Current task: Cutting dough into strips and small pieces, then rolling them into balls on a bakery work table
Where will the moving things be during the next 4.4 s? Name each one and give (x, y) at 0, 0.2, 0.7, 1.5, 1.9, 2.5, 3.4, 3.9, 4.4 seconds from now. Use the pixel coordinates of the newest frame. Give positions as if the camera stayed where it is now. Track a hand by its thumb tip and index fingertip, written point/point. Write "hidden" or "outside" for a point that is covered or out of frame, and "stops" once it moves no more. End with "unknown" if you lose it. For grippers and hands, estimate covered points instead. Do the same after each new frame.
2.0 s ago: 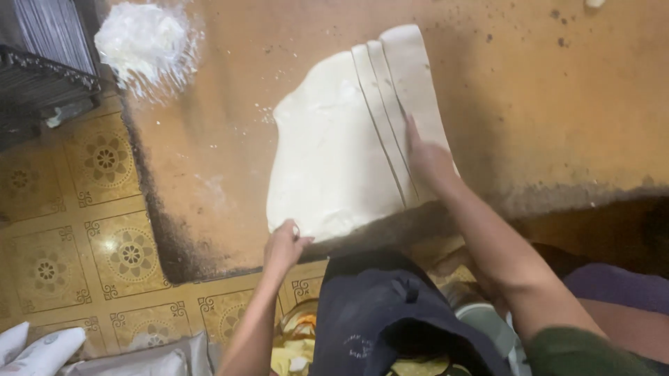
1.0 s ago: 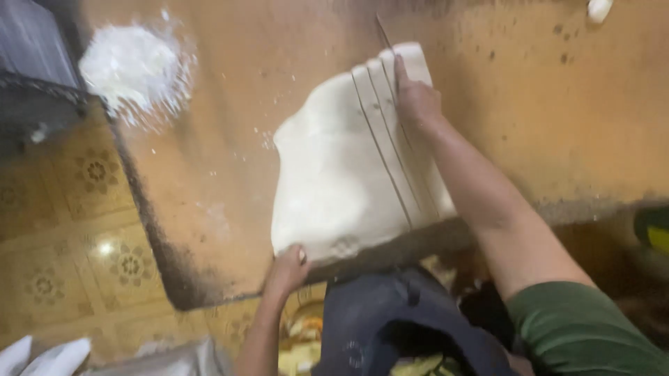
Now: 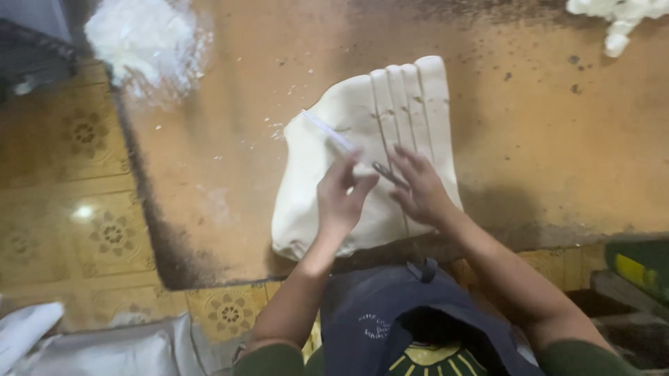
table knife: (353, 150) (324, 159) stops
long dough strip: (393, 146) (388, 151) (378, 175) (572, 173) (574, 170) (501, 167) (517, 172) (506, 168) (495, 169)
left hand: (374, 174)/(361, 154) (338, 147)/(357, 144) (384, 200)/(347, 163) outside outside (603, 230)/(593, 229) (615, 199)/outside (644, 190)/(636, 183) (634, 207)/(634, 205)
right hand: (389, 194)/(387, 154) (350, 143)/(334, 122) (385, 164)/(396, 157) outside outside (602, 179)/(610, 186) (645, 190)/(651, 149) (622, 171)/(632, 137) (610, 159)/(616, 160)

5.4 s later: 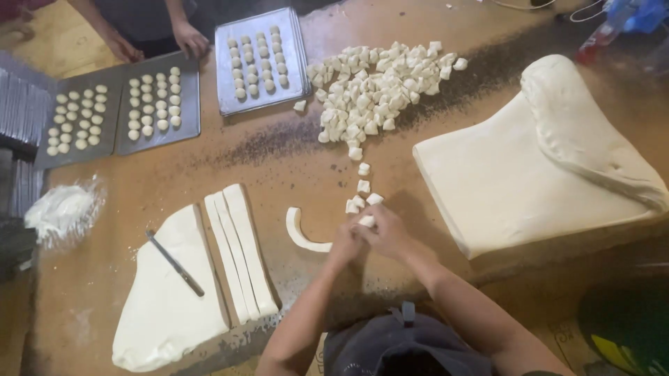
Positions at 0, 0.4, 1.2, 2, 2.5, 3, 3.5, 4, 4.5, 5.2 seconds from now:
long dough strip: (317, 247) (301, 236) (305, 238) (291, 232) (317, 232) (326, 234) (341, 217) (339, 219) (358, 240) (352, 222)
left hand: (368, 227)/(371, 217) (345, 241)/(351, 199) (345, 226)/(348, 216) (336, 225)/(340, 220) (362, 246)/(369, 239) (363, 241)/(367, 241) (350, 223)/(351, 206) (341, 241)/(343, 198) (367, 242)/(369, 243) (355, 237)/(352, 220)
right hand: (359, 220)/(360, 212) (343, 228)/(345, 200) (345, 222)/(342, 215) (326, 221)/(322, 204) (365, 217)/(368, 203) (351, 222)/(360, 213) (335, 219)/(333, 214) (336, 233)/(339, 212) (363, 222)/(371, 201) (355, 230)/(364, 197)

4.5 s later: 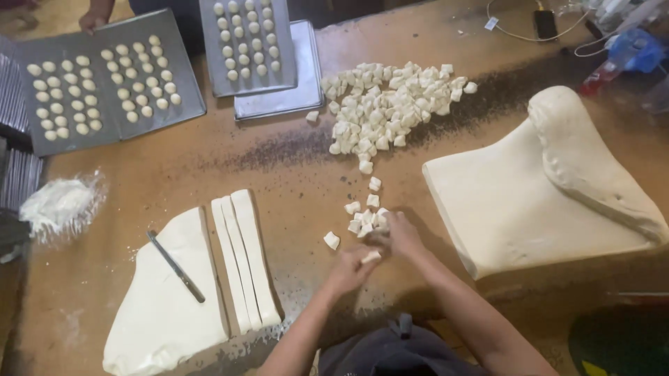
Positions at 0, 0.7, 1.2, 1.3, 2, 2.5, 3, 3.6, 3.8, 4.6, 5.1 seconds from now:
long dough strip: (370, 257) (364, 239) (365, 250) (376, 240) hidden hidden hidden hidden hidden hidden hidden
long dough strip: (229, 266) (229, 266) (229, 266) (229, 266) (229, 266) (229, 266) (229, 266) (229, 266) (224, 277) (321, 276) (363, 279)
handful of small dough pieces: (366, 216) (366, 216) (366, 216) (366, 216) (366, 216) (365, 222) (336, 187) hidden hidden hidden hidden
left hand: (379, 260)/(381, 261) (369, 254)/(365, 236) (375, 254)/(375, 240) (380, 258)/(380, 257) (372, 254)/(372, 251) (342, 210)/(337, 213) (341, 219)/(338, 211) (266, 326)/(262, 312) (244, 327)/(225, 308) (182, 317)/(180, 321) (399, 301)/(402, 303)
right hand: (374, 239)/(382, 219) (366, 247)/(376, 214) (360, 244)/(363, 245) (356, 243)/(361, 239) (364, 234)/(370, 231) (360, 250)/(381, 209) (328, 205)/(326, 183) (203, 216)/(221, 199) (210, 263)/(210, 271) (448, 266)/(463, 259) (404, 284)/(406, 282)

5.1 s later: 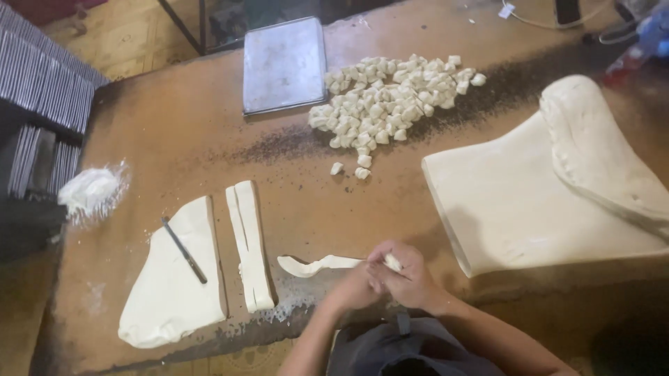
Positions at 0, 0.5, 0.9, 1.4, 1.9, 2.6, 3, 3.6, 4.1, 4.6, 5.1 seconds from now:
long dough strip: (340, 262) (320, 262) (337, 263) (341, 263) (328, 262) (333, 261) (329, 270) (314, 273) (317, 266) (325, 267) (314, 266)
left hand: (377, 286)/(380, 288) (379, 237)/(372, 223) (393, 270)/(381, 270) (385, 253)/(389, 248) (375, 246)/(383, 229) (385, 245)/(386, 243) (374, 267)/(381, 219) (360, 260)/(374, 215) (371, 262)/(371, 238) (381, 263)/(382, 263) (362, 257)/(363, 245)
right hand: (368, 266)/(371, 264) (360, 236)/(361, 215) (384, 231)/(398, 234) (369, 243)/(376, 239) (367, 240)/(366, 235) (375, 235)/(382, 229) (369, 259)/(381, 254) (353, 258)/(363, 247) (366, 250)/(375, 227) (371, 234)/(381, 230) (346, 237)/(350, 231)

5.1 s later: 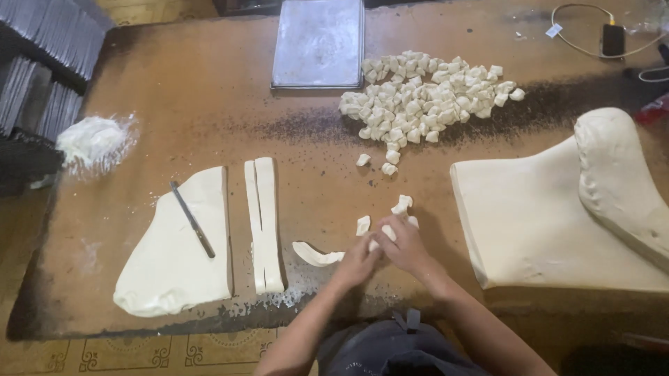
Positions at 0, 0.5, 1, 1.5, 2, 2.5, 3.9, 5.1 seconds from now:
long dough strip: (330, 258) (315, 267) (340, 249) (337, 254) (328, 249) (384, 263) (401, 256) (404, 263)
left hand: (387, 256)/(387, 243) (348, 264)/(362, 219) (386, 242)/(389, 234) (368, 258)/(378, 217) (379, 260)/(376, 241) (394, 268)/(396, 271) (413, 261)/(420, 256) (412, 266)/(418, 263)
right hand: (370, 233)/(373, 227) (355, 253)/(352, 221) (375, 253)/(381, 226) (368, 255)/(370, 252) (372, 245)/(384, 215) (386, 236)/(396, 236) (405, 237)/(415, 220) (397, 230)/(408, 231)

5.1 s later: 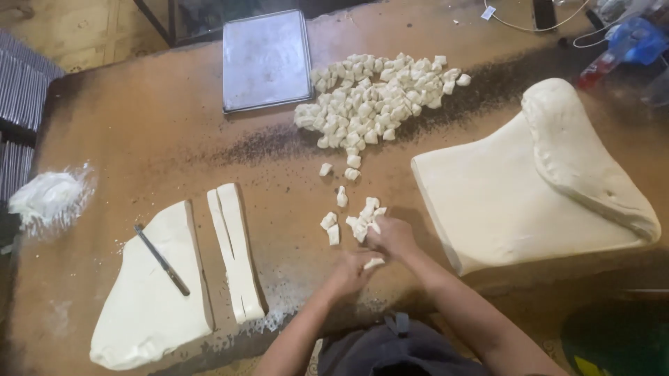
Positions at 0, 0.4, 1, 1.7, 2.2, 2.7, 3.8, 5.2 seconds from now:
long dough strip: (373, 262) (366, 229) hidden hidden hidden hidden hidden hidden
long dough strip: (227, 256) (227, 256) (227, 256) (227, 256) (227, 256) (227, 256) (323, 265) (342, 248)
left hand: (382, 264)/(388, 260) (364, 237)/(372, 221) (334, 241)/(317, 215) (358, 191)/(346, 180) (339, 236)/(353, 239) (250, 297)/(248, 284) (256, 275)/(256, 255) (372, 236)/(378, 203)
right hand: (365, 230)/(378, 228) (362, 236)/(363, 223) (374, 243)/(387, 211) (376, 177)/(383, 156) (337, 244)/(330, 240) (227, 199)/(228, 196) (381, 239)/(404, 235) (388, 224)/(387, 198)

